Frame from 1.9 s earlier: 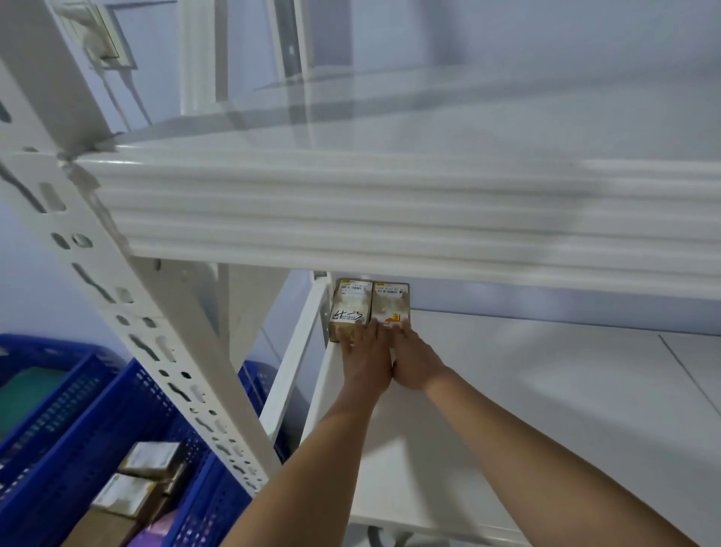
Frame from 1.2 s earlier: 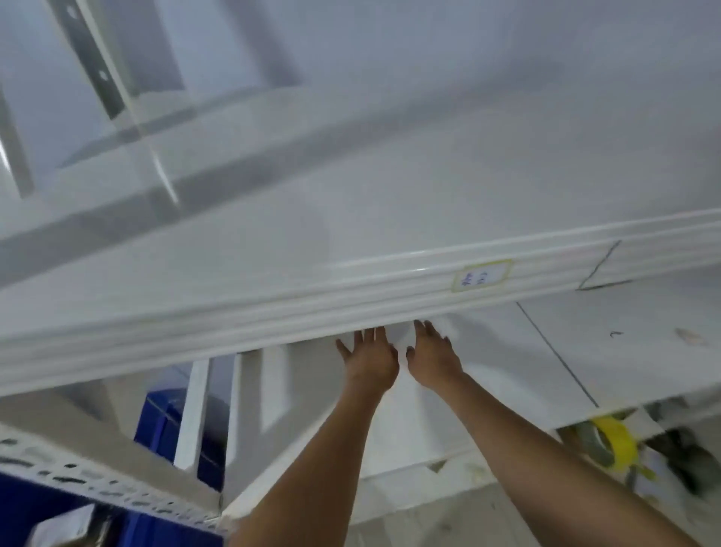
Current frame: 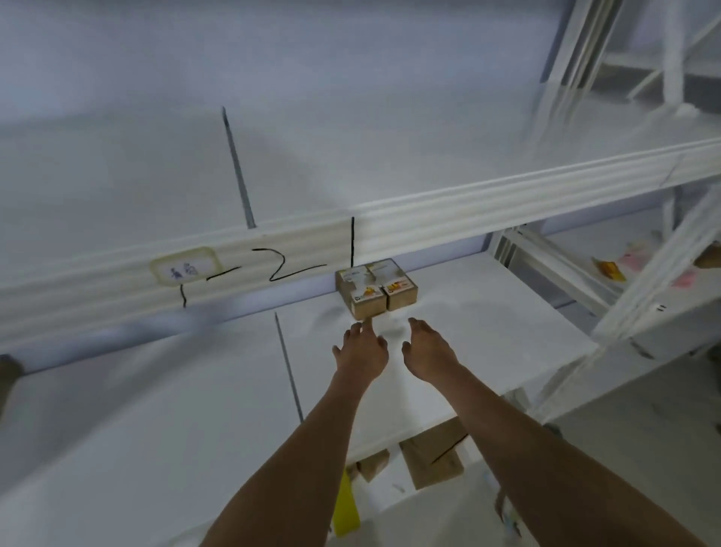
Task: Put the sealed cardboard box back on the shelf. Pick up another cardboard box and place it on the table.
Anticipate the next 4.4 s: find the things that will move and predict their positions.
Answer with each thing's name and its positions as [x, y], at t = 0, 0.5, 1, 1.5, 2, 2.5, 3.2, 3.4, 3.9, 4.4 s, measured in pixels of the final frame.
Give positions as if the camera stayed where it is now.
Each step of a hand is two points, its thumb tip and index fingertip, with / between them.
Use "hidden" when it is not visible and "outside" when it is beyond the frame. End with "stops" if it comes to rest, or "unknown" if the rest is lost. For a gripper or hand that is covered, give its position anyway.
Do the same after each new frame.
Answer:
taped brown cardboard box: [360, 292] [365, 298] [362, 296] [375, 311] [388, 342] [393, 375] stops
small pink cutter: [447, 361] [447, 361] [447, 361] [447, 361] [447, 361] [447, 361] [446, 358] [444, 357] [415, 332] [375, 363]
left hand: [379, 338]/[366, 320] [360, 297]/[345, 292] [356, 313]/[352, 312] [380, 328]/[382, 331] [383, 350]/[375, 351] [385, 383]/[372, 381] [300, 452]/[299, 470] [300, 475]/[301, 491] [340, 483]/[336, 490] [340, 481]/[335, 489]
right hand: [405, 342]/[412, 320] [379, 310]/[375, 280] [365, 326]/[368, 302] [378, 345]/[384, 307] [403, 338]/[401, 345] [403, 372]/[416, 384] [446, 355]/[455, 365] [443, 356]/[451, 365] [418, 331]/[417, 335] [372, 358]/[370, 363]

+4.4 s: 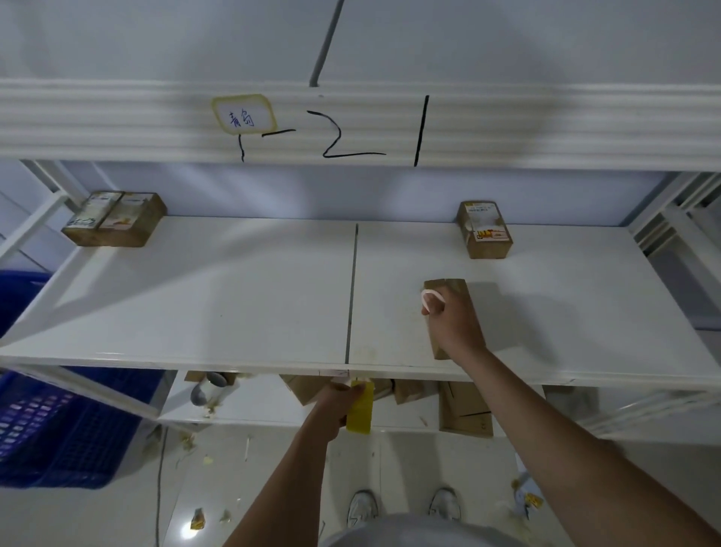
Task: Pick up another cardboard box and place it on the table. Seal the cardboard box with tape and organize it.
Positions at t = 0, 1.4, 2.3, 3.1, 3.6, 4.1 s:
yellow tape roll: [360, 406] [352, 439] [349, 457] [350, 462] stops
small pink cutter: [431, 299] [383, 353] [370, 386] [356, 410] [354, 409] [370, 410]
left hand: [365, 386]/[360, 391] [370, 417]/[366, 409] [357, 419]/[360, 422] stops
right hand: [430, 293]/[426, 298] [381, 358]/[379, 350] [368, 390]/[361, 378] [353, 410]/[350, 408] [361, 417]/[352, 411] [374, 414]/[364, 410]

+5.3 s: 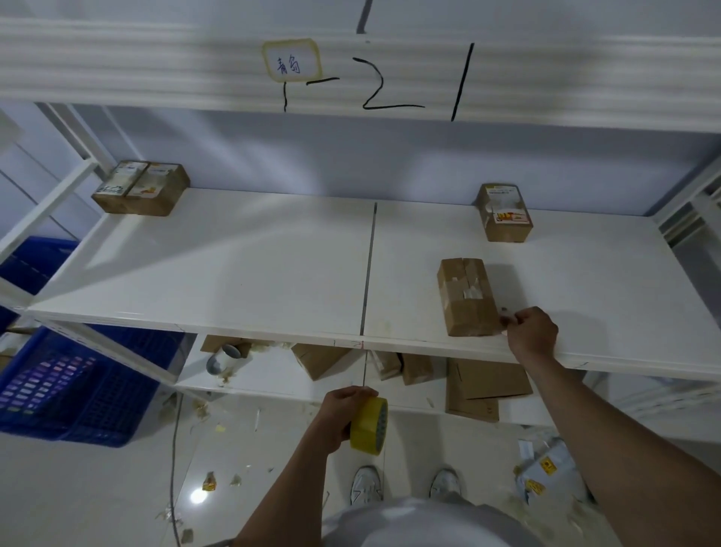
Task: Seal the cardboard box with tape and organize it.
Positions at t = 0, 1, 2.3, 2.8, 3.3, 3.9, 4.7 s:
yellow tape roll: [368, 424] [349, 440] [340, 444] [299, 385] [273, 374] [284, 364] [290, 361]
left hand: [373, 390]/[377, 396] [365, 402]/[369, 407] [348, 377]/[353, 380] [325, 360]/[324, 361] [321, 347]/[308, 350] [325, 351]/[315, 353] [353, 350]/[357, 356]
right hand: [507, 320]/[511, 324] [379, 375]/[378, 379] [350, 373]/[350, 375] [340, 338]/[341, 340] [329, 336]/[319, 330] [339, 328]/[323, 328] [389, 357]/[388, 357]

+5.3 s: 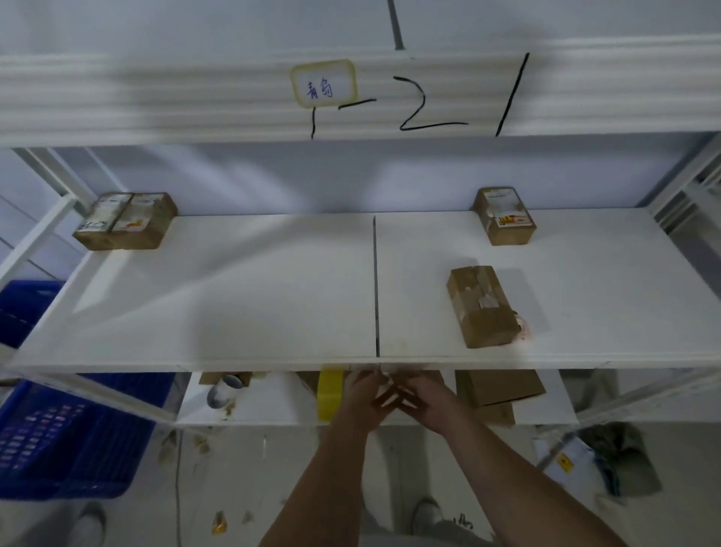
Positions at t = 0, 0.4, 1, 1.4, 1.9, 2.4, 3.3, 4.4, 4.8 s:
strip of clear tape: hidden hidden hidden hidden hidden hidden [413, 305] [488, 292] [485, 290]
left hand: [391, 382]/[392, 374] [390, 379]/[391, 378] [395, 378]/[398, 393] [403, 349]/[399, 372] [397, 359]/[396, 362] [389, 356]/[392, 355] [395, 300]/[394, 297] [466, 297]/[465, 296] [461, 291]/[459, 292]
right hand: [397, 383]/[393, 373] [394, 375]/[393, 376] [402, 383]/[402, 385] [403, 375]/[401, 373] [408, 368]/[397, 364] [406, 356]/[395, 355] [431, 308]/[431, 307] [513, 288]/[508, 283] [511, 281]/[510, 281]

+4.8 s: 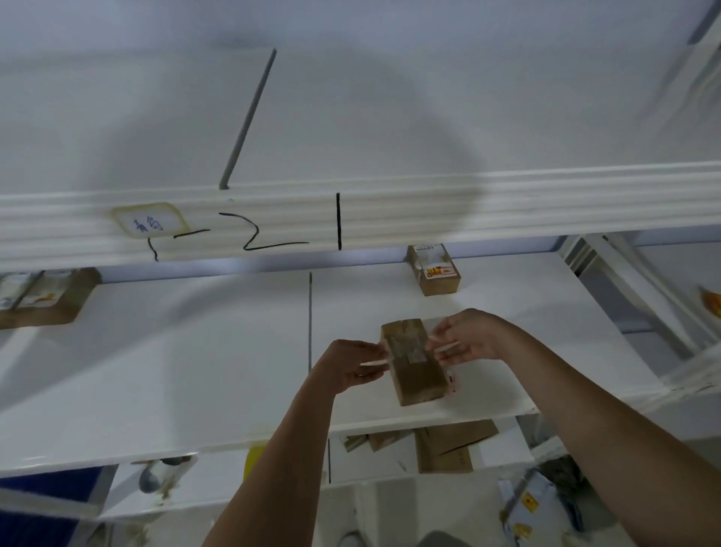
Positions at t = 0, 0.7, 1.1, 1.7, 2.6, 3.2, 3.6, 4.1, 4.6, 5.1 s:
strip of clear tape: [408, 350] [415, 352] [415, 354] [413, 357] [411, 356] [410, 358] stops
left hand: [385, 353]/[384, 352] [391, 354]/[384, 356] [392, 352]/[385, 357] [393, 359]/[388, 362] [383, 364]/[381, 355] [378, 363]/[387, 363] [384, 356]/[382, 356] [391, 366]/[385, 369] [385, 363]/[382, 366] [385, 356]/[380, 359]
right hand: [430, 340]/[431, 338] [439, 349]/[440, 347] [440, 350]/[440, 348] [438, 356]/[438, 358] [435, 356]/[435, 360] [436, 356]/[438, 356] [433, 351]/[434, 350] [436, 356]/[434, 356] [436, 359]/[435, 359] [438, 348]/[438, 347]

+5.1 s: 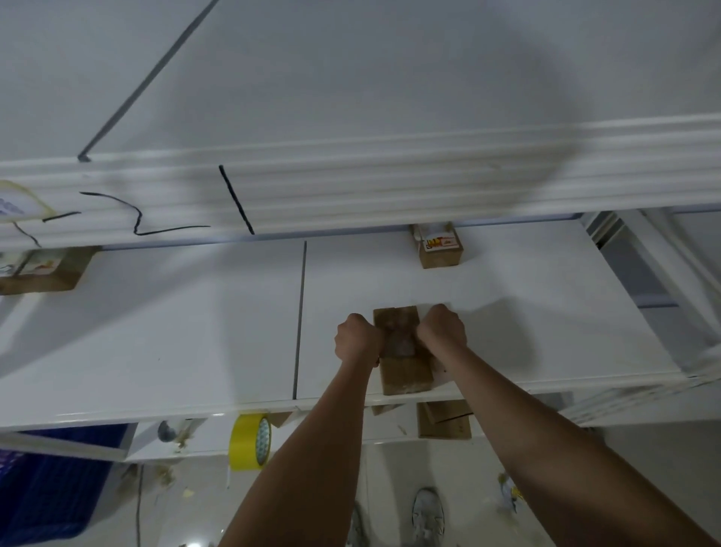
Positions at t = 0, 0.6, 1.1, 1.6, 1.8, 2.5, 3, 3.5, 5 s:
yellow tape roll: [250, 441] [250, 441] [250, 441] [259, 435] [262, 441] [257, 442] [248, 436] [235, 439] [353, 351]
left hand: [374, 332]/[368, 335] [384, 350]/[377, 352] [225, 376]/[239, 388] [235, 423]/[238, 438] [246, 432]/[247, 443] [237, 425]/[228, 439] [233, 415]/[217, 431] [223, 415]/[208, 429] [352, 337]/[345, 345]
right hand: [430, 325]/[430, 324] [428, 339]/[430, 334] [309, 393]/[308, 396] [254, 426]/[259, 425] [242, 414]/[252, 420] [237, 414]/[253, 414] [231, 416]/[240, 411] [230, 412]/[231, 416] [392, 333]/[394, 332]

